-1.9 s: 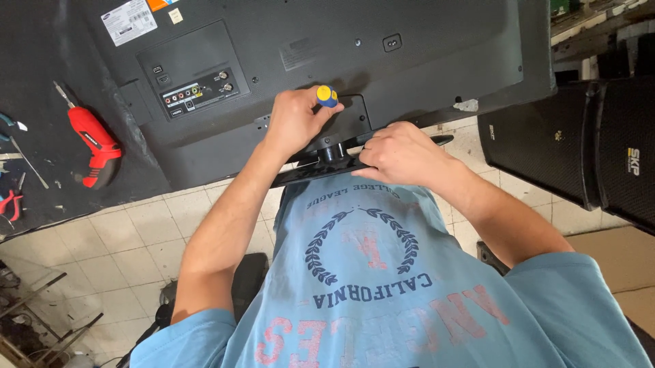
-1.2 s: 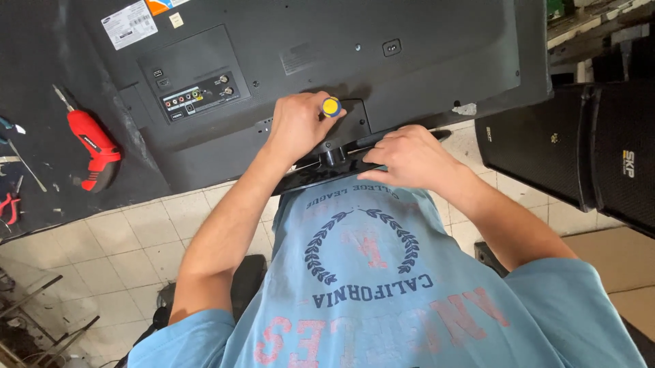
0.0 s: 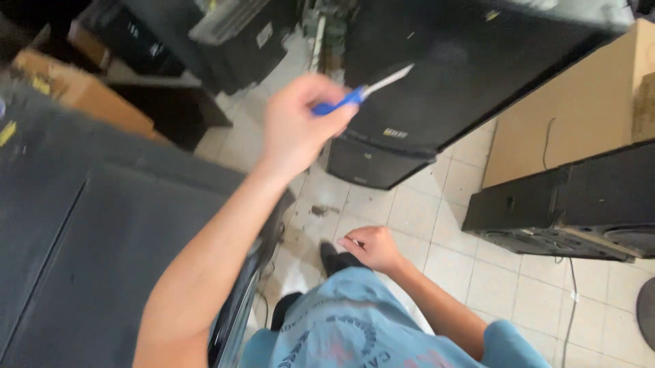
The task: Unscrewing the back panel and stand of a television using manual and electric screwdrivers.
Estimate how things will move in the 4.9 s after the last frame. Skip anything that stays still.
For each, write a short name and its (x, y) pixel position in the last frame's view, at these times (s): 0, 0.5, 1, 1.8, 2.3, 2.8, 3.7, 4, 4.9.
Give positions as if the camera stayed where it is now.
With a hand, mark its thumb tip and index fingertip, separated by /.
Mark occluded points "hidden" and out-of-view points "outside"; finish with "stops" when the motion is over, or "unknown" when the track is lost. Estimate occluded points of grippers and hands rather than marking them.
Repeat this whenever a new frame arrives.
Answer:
blue and yellow screwdriver: (346, 100) outside hidden hidden hidden (89, 317) outside outside outside
left hand: (352, 107)/(341, 102) outside outside outside outside (118, 303)/(78, 303) outside outside/(139, 365) outside
right hand: (341, 241)/(349, 249) (391, 223)/(392, 235) (388, 212)/(389, 221) (389, 214)/(390, 224) (389, 218)/(391, 228) (314, 250)/(331, 249) (225, 328)/(227, 321) (222, 360)/(225, 341) (234, 358)/(233, 340)

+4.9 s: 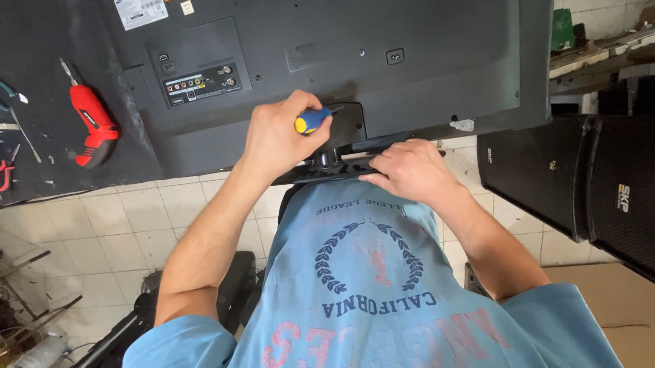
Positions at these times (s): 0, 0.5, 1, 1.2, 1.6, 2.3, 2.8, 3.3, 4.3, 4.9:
blue and yellow screwdriver: (314, 120) (264, 174) (270, 174) (276, 175) (271, 174) (269, 174) (240, 179) (265, 166) (271, 154) hidden
left hand: (330, 119)/(317, 108) (278, 191)/(278, 176) (293, 189)/(284, 173) (292, 188)/(287, 176) (290, 188)/(286, 180) (290, 186)/(282, 177) (260, 174)/(249, 161) (275, 157)/(271, 154) (269, 158)/(282, 164) (267, 158)/(275, 169)
right hand: (363, 178)/(374, 166) (369, 172)/(392, 158) (365, 143)/(369, 113) (364, 145)/(350, 98) (367, 145)/(349, 93) (361, 149)/(351, 95) (344, 154)/(337, 119) (328, 187)/(334, 174) stops

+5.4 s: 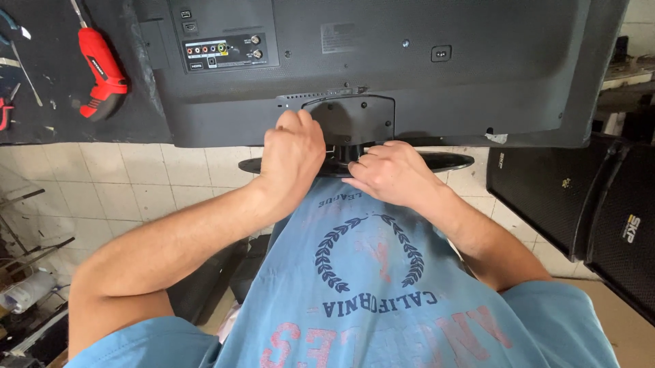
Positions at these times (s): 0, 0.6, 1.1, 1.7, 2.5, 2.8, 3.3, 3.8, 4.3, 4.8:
blue and yellow screwdriver: hidden hidden hidden hidden hidden hidden hidden hidden (297, 148) (275, 164)
left hand: (293, 140)/(299, 149) (285, 137)/(293, 151) (284, 140)/(289, 153) (287, 136)/(289, 146) (276, 146)/(280, 159) (279, 146)/(281, 157) (299, 139)/(301, 150) (288, 144)/(293, 147) (305, 171)/(288, 157) (289, 160)/(273, 157)
right hand: (345, 181)/(352, 170) (349, 180)/(359, 172) (349, 180)/(357, 172) (348, 181)/(359, 172) (347, 180)/(357, 171) (348, 180)/(356, 170) (346, 181)/(357, 171) (323, 137)/(332, 133) (307, 135)/(322, 137) (314, 134)/(308, 120)

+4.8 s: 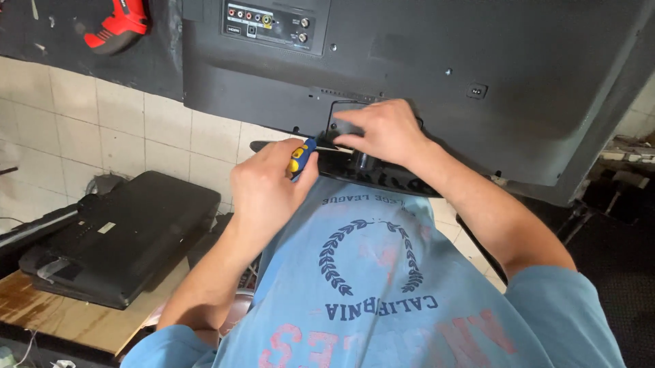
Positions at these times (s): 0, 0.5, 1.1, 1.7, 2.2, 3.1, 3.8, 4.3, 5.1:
blue and yellow screwdriver: (303, 155) (313, 149) (329, 133) (324, 137) (327, 136) hidden hidden hidden hidden
left hand: (318, 155)/(302, 148) (324, 147)/(315, 139) (337, 137)/(312, 132) (331, 152)/(322, 126) (320, 143)/(325, 134) (320, 153)/(319, 156) (318, 138)/(318, 149) (318, 135)/(318, 147) (308, 134)/(307, 148)
right hand: (340, 133)/(337, 118) (366, 141)/(363, 136) (339, 139)/(342, 130) (332, 134)/(339, 133) (339, 129)/(339, 132) (447, 122)/(443, 113) (387, 192)/(404, 184) stops

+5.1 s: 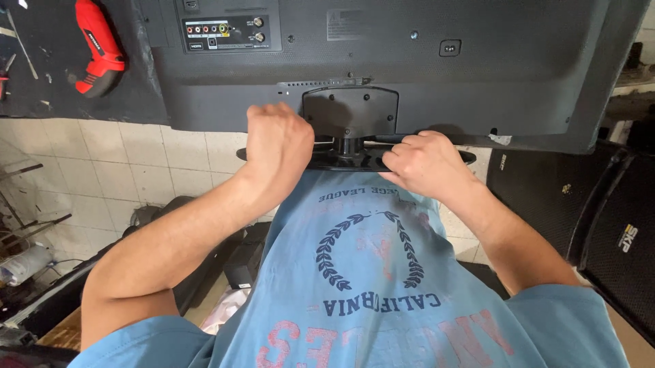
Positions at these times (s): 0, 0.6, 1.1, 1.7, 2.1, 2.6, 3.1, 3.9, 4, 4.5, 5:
blue and yellow screwdriver: hidden (215, 103) (97, 130) (81, 79) (71, 48) stops
red electric screwdriver: (99, 42) (99, 42) (99, 42) (99, 42) (97, 53) (238, 162) (247, 158) (257, 157) (259, 154) (260, 149) (260, 148)
left hand: (283, 132)/(284, 146) (221, 109)/(210, 112) (111, 135)/(101, 141) (52, 28)/(44, 29) (105, 74)/(87, 62) (248, 177)/(228, 161) (256, 178)/(234, 158) (267, 175)/(244, 167) (270, 173)/(242, 166) (266, 171)/(235, 161) (263, 172)/(234, 162)
right hand: (382, 173)/(393, 161) (376, 175)/(390, 156) (404, 78)/(385, 92) (379, 108)/(355, 134) (416, 117)/(405, 155) (417, 152)/(417, 189) (432, 158)/(427, 195) (434, 157)/(427, 194) (434, 159)/(426, 195) (409, 177)/(404, 210) (353, 198)/(355, 228)

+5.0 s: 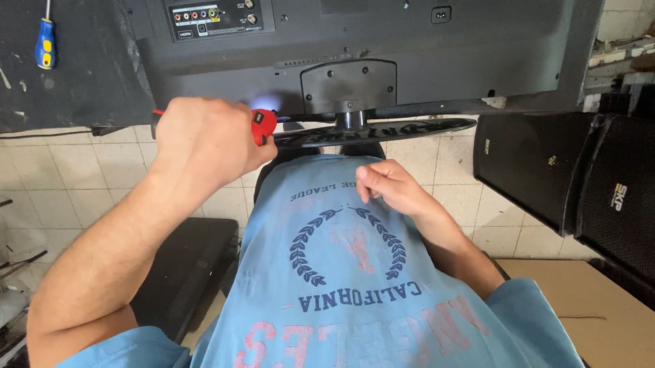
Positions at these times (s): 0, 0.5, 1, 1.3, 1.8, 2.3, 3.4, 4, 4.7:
red electric screwdriver: (256, 124) (255, 128) (255, 130) (253, 132) (234, 148) (242, 142) (242, 138) stops
left hand: (262, 149)/(230, 140) (264, 149)/(232, 144) (262, 149)/(232, 141) (263, 152)/(231, 143) (249, 165)/(220, 156) (259, 158)/(230, 153) (256, 157)/(228, 152) stops

